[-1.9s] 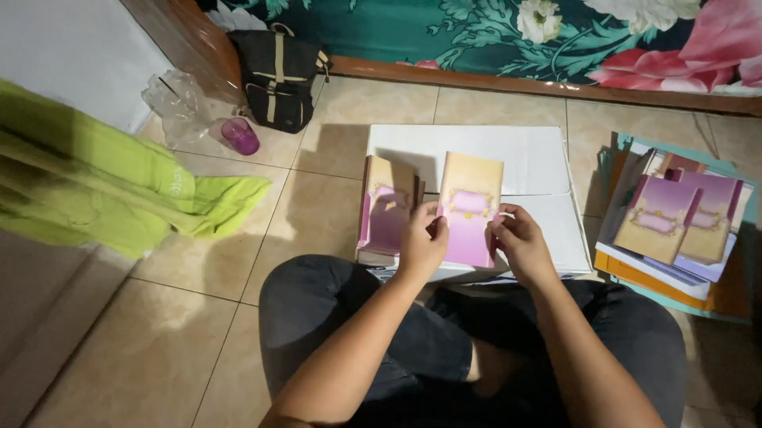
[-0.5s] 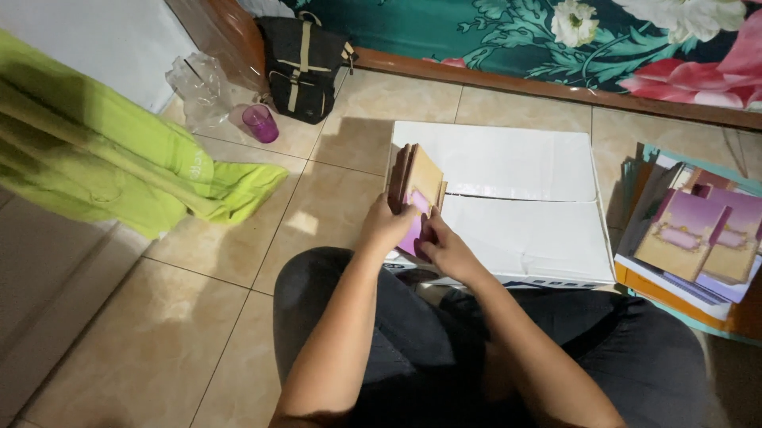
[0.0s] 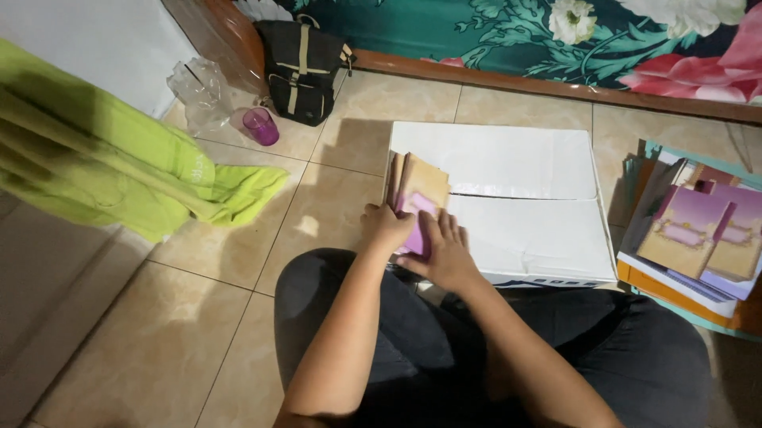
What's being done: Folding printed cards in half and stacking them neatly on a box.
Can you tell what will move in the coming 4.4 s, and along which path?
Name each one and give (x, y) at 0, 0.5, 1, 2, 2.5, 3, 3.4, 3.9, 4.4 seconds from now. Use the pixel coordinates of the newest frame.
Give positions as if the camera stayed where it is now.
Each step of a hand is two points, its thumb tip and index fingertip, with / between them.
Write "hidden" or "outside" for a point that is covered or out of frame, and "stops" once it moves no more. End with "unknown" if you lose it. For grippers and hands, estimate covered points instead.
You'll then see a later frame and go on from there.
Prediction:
stack of folded purple and gold cards: (406, 200) (408, 197) (412, 200) (595, 211) (591, 218) (575, 219) stops
purple and gold printed card: hidden hidden hidden (418, 212) (421, 201) (486, 217) (473, 226) (458, 219) (441, 217)
purple and gold printed card: hidden hidden hidden hidden hidden (556, 223) (556, 223) (556, 223) (540, 217)
left hand: (409, 215)/(389, 215) (420, 202)/(401, 205) (427, 199)/(407, 206) (427, 230)/(389, 204) (419, 217)/(412, 214) (449, 204)/(438, 196) (459, 220)/(456, 216) (417, 216)/(401, 188) (465, 239)/(457, 214)
right hand: (397, 264)/(423, 212) (417, 264)/(422, 208) (410, 266)/(427, 209) (609, 221)/(627, 230) (559, 225)/(598, 203) (491, 236)/(496, 214) (475, 235)/(491, 219) (502, 249)/(515, 206) (516, 256)/(557, 211)

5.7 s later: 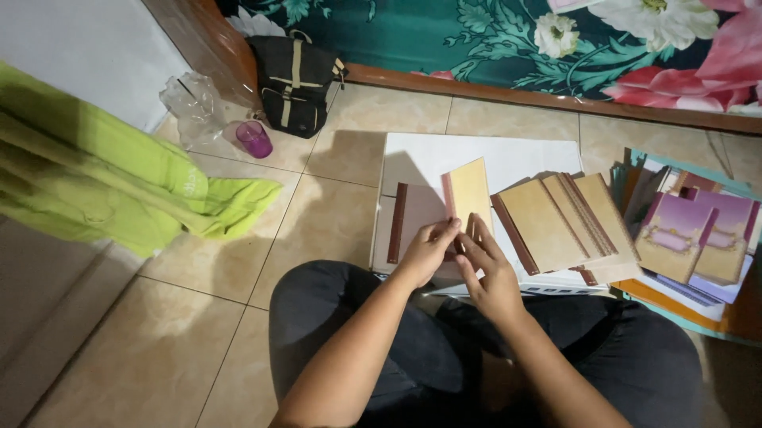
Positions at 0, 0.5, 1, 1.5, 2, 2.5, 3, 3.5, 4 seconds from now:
purple and gold printed card: (468, 206) (451, 219) (440, 225) (437, 227) (436, 226) (434, 227) (424, 212) (424, 212) hidden
purple and gold printed card: (536, 227) (536, 227) (536, 227) (536, 227) (543, 220) (555, 209) (467, 219) (466, 222) (448, 224)
left hand: (460, 220)/(465, 234) (413, 208)/(408, 209) (463, 251)/(452, 222) (459, 250)/(449, 222) (459, 248)/(448, 222) (459, 243)/(447, 225) (453, 220)/(455, 222) (457, 226)/(457, 230) (409, 219)/(405, 204)
right hand: (460, 254)/(456, 233) (483, 252)/(503, 209) (487, 245)/(493, 244) (514, 244)/(554, 211) (536, 239)/(576, 208) (582, 219)/(584, 215) (463, 238)/(481, 224) (462, 237)/(477, 226) (481, 253)/(490, 232)

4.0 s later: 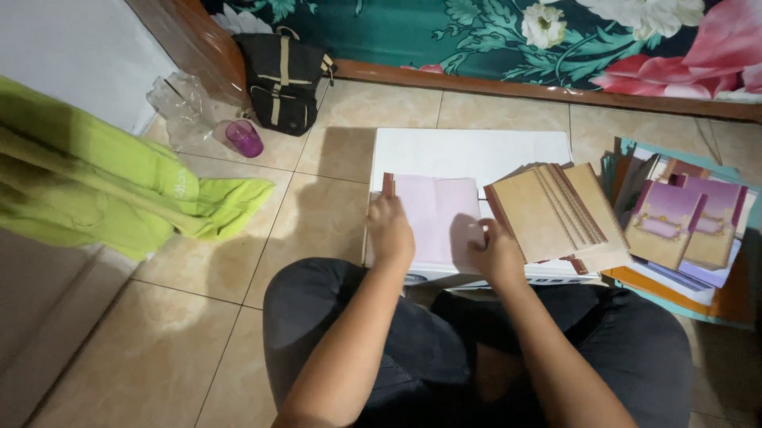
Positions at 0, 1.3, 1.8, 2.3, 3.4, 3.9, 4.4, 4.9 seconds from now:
purple and gold printed card: (437, 220) (409, 208) (409, 208) hidden hidden hidden hidden hidden
purple and gold printed card: (530, 216) (491, 211) (442, 210) (432, 224) (430, 221) (428, 221) (410, 211) (410, 211)
purple and gold printed card: hidden hidden (536, 216) (536, 216) (536, 216) (536, 213) (513, 193) (459, 208)
left hand: (399, 216)/(396, 201) (442, 215)/(436, 216) (431, 214)/(428, 209) (416, 234)/(423, 211) (427, 234)/(428, 210) (427, 233)/(427, 209) (452, 216)/(444, 200) (444, 216)/(442, 216)
right hand: (472, 247)/(481, 227) (525, 213)/(527, 208) (466, 247)/(457, 225) (474, 255)/(473, 232) (512, 234)/(547, 202) (517, 237)/(572, 204) (528, 207)/(540, 204) (461, 231)/(475, 214)

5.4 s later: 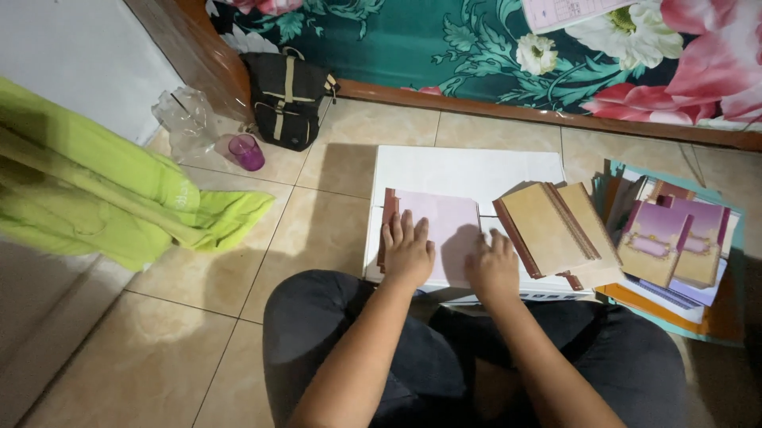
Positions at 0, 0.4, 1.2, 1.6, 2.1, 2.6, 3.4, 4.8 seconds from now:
purple and gold printed card: (435, 237) (436, 234) (437, 235) (440, 236) (420, 222) hidden hidden hidden
purple and gold printed card: (542, 231) (542, 231) (548, 223) (553, 219) (468, 237) (439, 239) stops
left hand: (430, 243)/(423, 222) (428, 242)/(425, 220) (425, 243)/(423, 220) (425, 243)/(424, 220) (465, 243)/(460, 261) (408, 239)/(399, 214) (430, 253)/(424, 229) (440, 251)/(429, 226)
right hand: (470, 259)/(481, 235) (430, 237)/(433, 206) (521, 243)/(563, 217) (544, 239)/(584, 207) (451, 262)/(465, 247) (486, 261)/(492, 228) (432, 235)/(431, 208) (533, 244)/(571, 231)

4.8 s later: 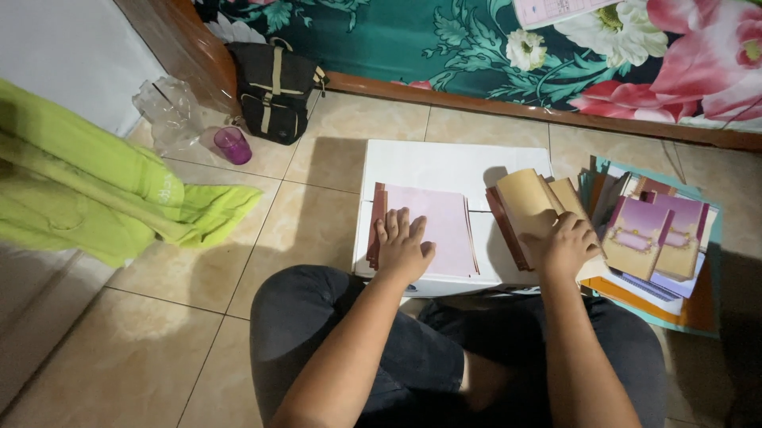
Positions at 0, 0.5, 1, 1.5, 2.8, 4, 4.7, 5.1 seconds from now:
purple and gold printed card: (426, 231) (411, 220) (411, 220) hidden hidden hidden hidden hidden
purple and gold printed card: (529, 215) (500, 197) (453, 215) (432, 227) (429, 230) (410, 220) hidden hidden
purple and gold printed card: hidden hidden (534, 223) (534, 223) (530, 224) (462, 221) (427, 230) (427, 230)
left hand: (433, 243)/(422, 218) (462, 233)/(453, 210) (453, 232)/(444, 244) (393, 243)/(387, 231) (411, 242)/(408, 215) (451, 230)/(450, 250) (421, 242)/(409, 220) (418, 243)/(406, 219)
right hand: (524, 237)/(562, 223) (488, 229)/(513, 217) (454, 244)/(461, 226) (472, 246)/(483, 228) (523, 243)/(550, 222) (451, 228)/(469, 230) (461, 253)/(467, 232) (425, 224)/(424, 196)

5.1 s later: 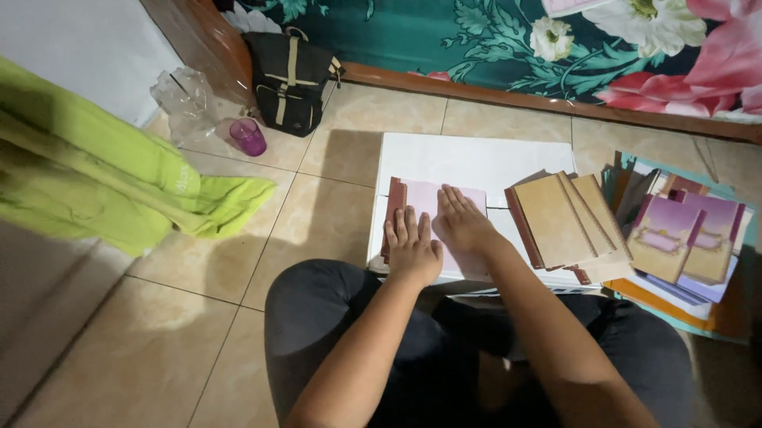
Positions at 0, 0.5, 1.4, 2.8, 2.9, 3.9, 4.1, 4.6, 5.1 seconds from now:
purple and gold printed card: (551, 222) (551, 222) (557, 215) (460, 225) (453, 227) (448, 228) (453, 223) (464, 223) (462, 228)
left hand: (435, 241)/(423, 216) (431, 240)/(423, 216) (435, 239)/(425, 214) (414, 224)/(411, 228) (408, 225)/(403, 226) (439, 244)/(429, 216) (440, 237)/(429, 208) (446, 236)/(441, 210) (446, 241)/(441, 215)
right hand: (443, 222)/(441, 192) (518, 280)/(517, 274) (579, 230)/(590, 222) (493, 249)/(510, 225) (490, 254)/(508, 227) (463, 258)/(453, 248) (594, 345)/(592, 347) outside/(618, 426) (508, 314)/(523, 332)

